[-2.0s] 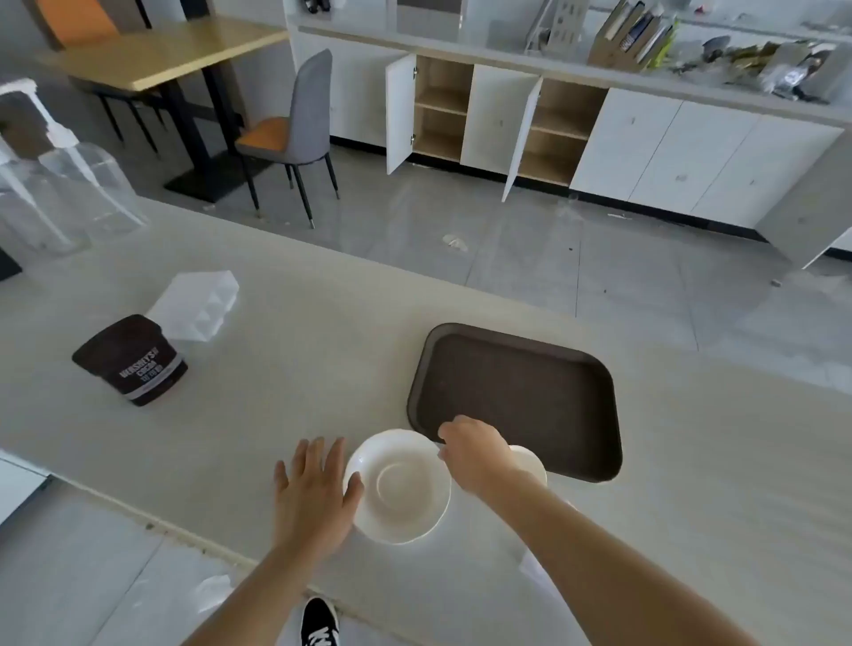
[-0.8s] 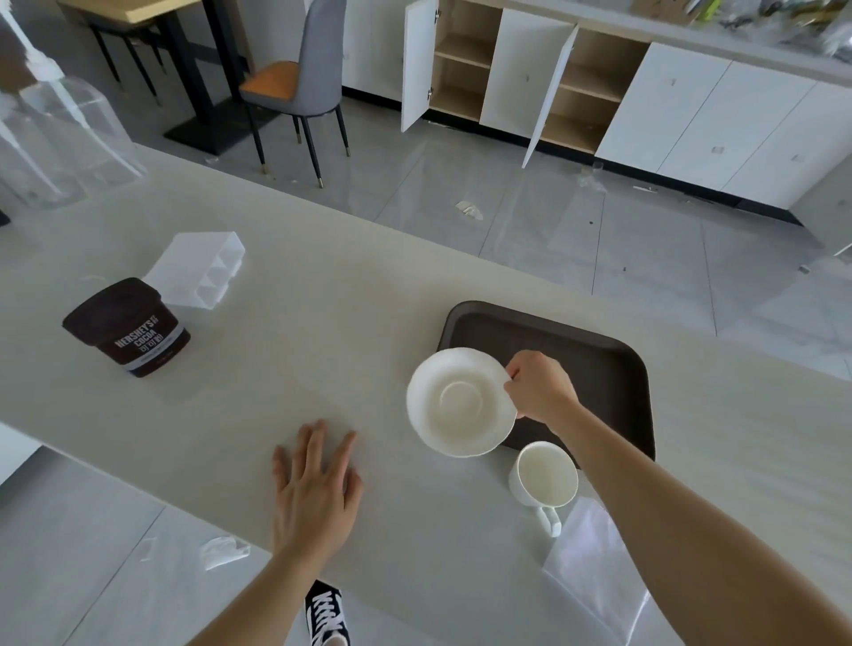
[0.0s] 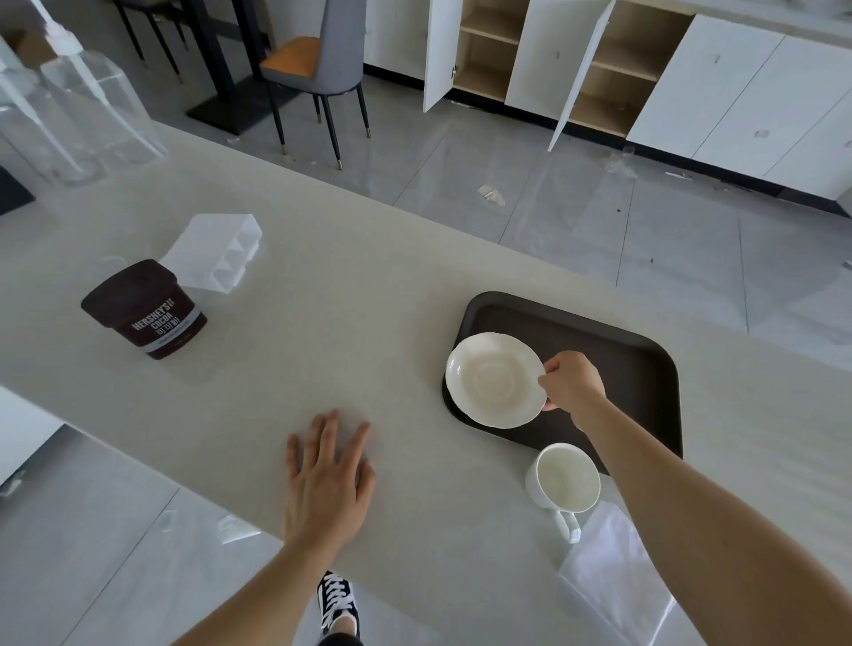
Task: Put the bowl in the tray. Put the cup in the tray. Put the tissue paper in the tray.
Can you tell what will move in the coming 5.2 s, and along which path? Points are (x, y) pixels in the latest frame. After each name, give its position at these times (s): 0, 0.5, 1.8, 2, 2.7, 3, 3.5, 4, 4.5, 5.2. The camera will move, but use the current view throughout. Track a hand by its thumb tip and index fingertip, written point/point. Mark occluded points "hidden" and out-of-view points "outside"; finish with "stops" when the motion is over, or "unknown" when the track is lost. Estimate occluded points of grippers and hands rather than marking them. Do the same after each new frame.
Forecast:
white cup with handle: (563, 481) (563, 481) (565, 477) (589, 452) (585, 411) stops
folded white tissue paper: (618, 574) (618, 574) (618, 574) (618, 574) (618, 574) (618, 574) (618, 574) (618, 574) (623, 575) (741, 495)
left hand: (361, 464)/(361, 429) (361, 464)/(361, 430) (390, 447)/(363, 417) stops
right hand: (555, 383)/(543, 380) (553, 383)/(543, 378) (541, 508)/(583, 457) (564, 487)/(606, 432) (588, 445)/(590, 375) (604, 448)/(602, 370) (658, 500)/(663, 477) (635, 559)/(661, 519) (623, 560)/(649, 537) (744, 489)/(772, 484)

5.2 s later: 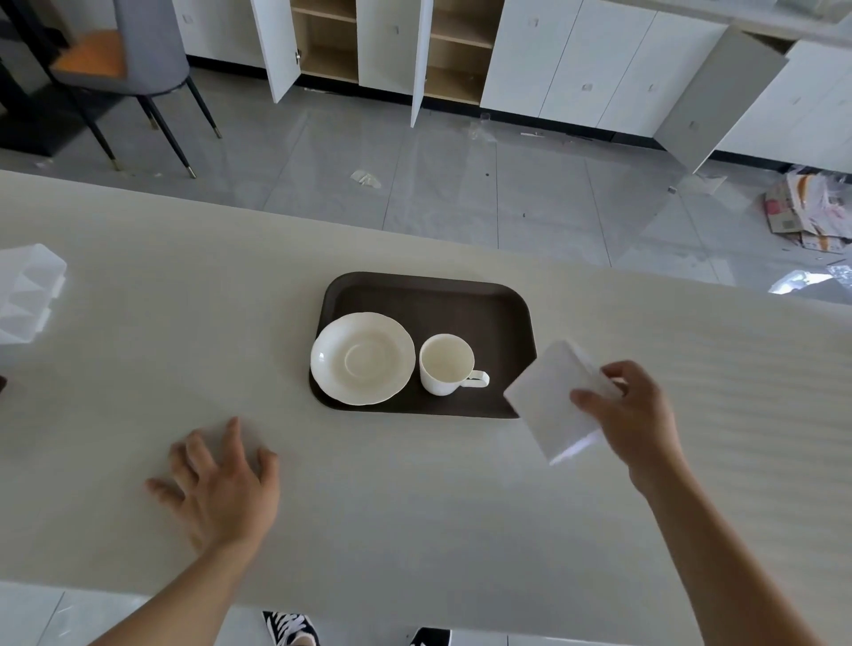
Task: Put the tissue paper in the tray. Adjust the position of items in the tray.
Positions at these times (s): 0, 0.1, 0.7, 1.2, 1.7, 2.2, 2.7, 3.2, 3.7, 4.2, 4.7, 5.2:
shallow white bowl: (362, 358) (362, 358) (362, 358) (362, 358) (362, 358) (362, 358) (362, 358) (364, 331) (367, 306) stops
folded white tissue paper: (559, 400) (560, 362) (516, 357) (516, 362) (492, 375) stops
left hand: (261, 458)/(230, 436) (260, 458)/(230, 436) (260, 458)/(230, 435) (260, 460)/(230, 436) (262, 457)/(247, 424) stops
right hand: (574, 394)/(591, 383) (579, 364)/(591, 347) (530, 369)/(541, 363) (543, 371)/(550, 356) (458, 295)/(457, 289) (389, 319)/(399, 313) (393, 321)/(389, 324) (403, 305)/(398, 308) (415, 297)/(411, 295) (414, 300)/(413, 297) (412, 300)/(412, 297) (409, 306)/(410, 301)

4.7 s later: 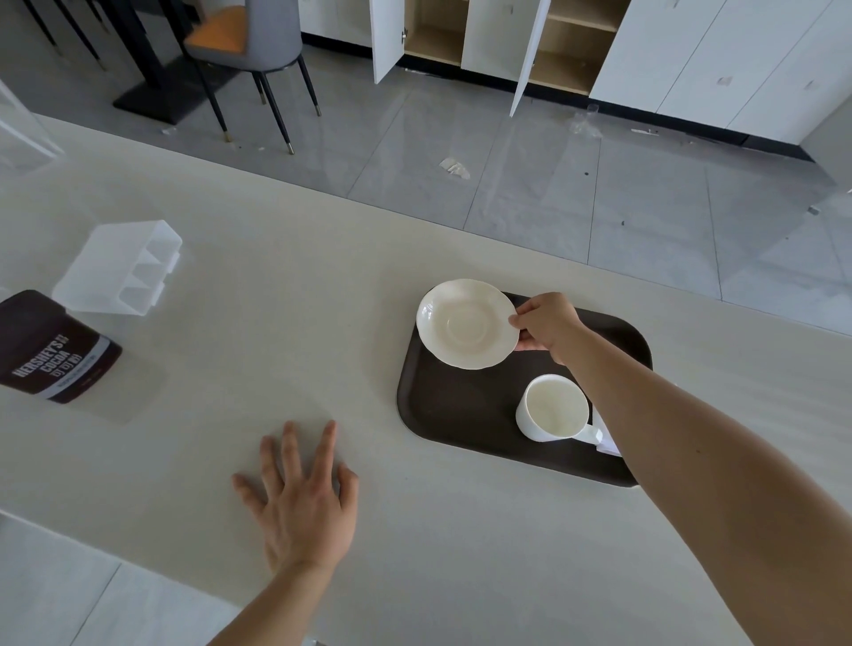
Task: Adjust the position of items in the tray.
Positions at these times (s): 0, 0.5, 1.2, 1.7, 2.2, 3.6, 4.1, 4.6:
white cup with handle: (552, 408) (552, 408) (552, 408) (552, 408) (550, 407) (557, 337) stops
right hand: (513, 322)/(515, 320) (510, 329)/(511, 324) (630, 393)/(608, 385) (582, 430)/(582, 426) (578, 428)/(582, 432) (558, 358)/(560, 381) (553, 352)/(557, 373) (551, 352)/(554, 373)

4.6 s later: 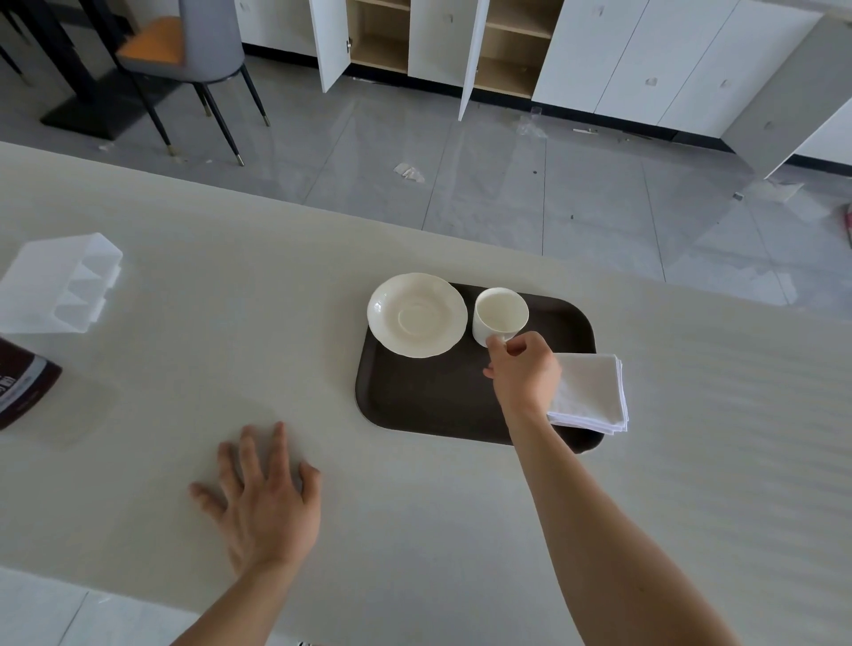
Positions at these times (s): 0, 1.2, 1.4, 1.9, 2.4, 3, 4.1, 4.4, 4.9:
folded white tissue paper: (588, 392) (588, 392) (588, 392) (588, 392) (588, 392) (599, 394) (574, 390) (568, 388) (562, 388)
left hand: (304, 472)/(277, 436) (302, 472)/(276, 436) (303, 471)/(277, 436) (301, 472)/(275, 436) (305, 472)/(279, 437) (504, 419)/(501, 399) (535, 394)/(523, 379) (530, 427)/(527, 401) (517, 428)/(528, 417)
right hand: (499, 335)/(503, 354) (508, 349)/(513, 359) (516, 360)/(514, 359) (503, 357)/(496, 366) (527, 363)/(524, 357) (627, 397)/(629, 388) (587, 393)/(590, 385) (572, 409)/(574, 387) (561, 398)/(564, 362)

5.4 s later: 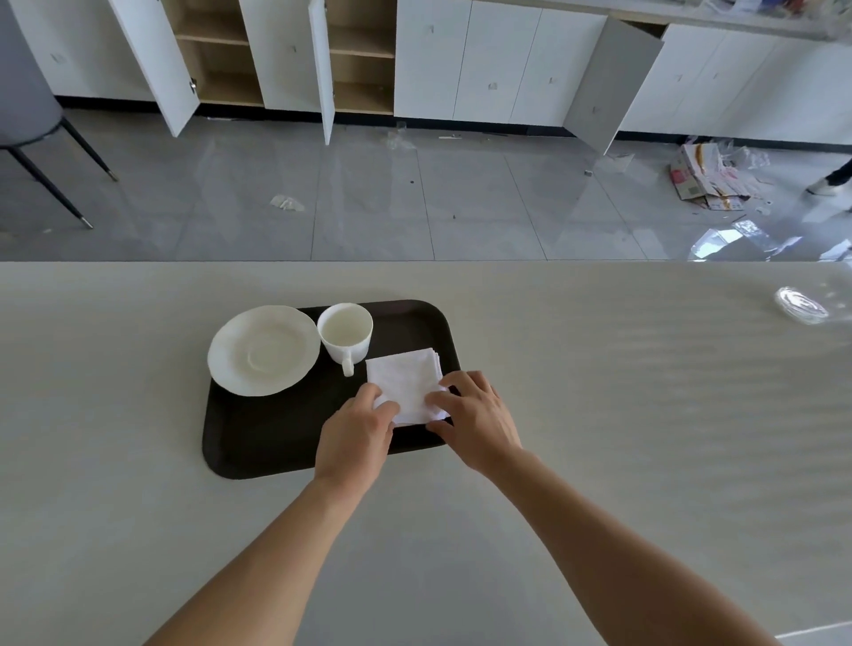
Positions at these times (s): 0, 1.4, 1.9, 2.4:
folded white tissue paper: (406, 386) (410, 342) (407, 337) (402, 338)
left hand: (385, 428)/(389, 417) (384, 393)/(393, 387) (405, 388)/(397, 382) (426, 400)/(417, 359)
right hand: (434, 425)/(433, 405) (430, 369)/(437, 363) (431, 363)/(434, 355) (424, 346)/(425, 313)

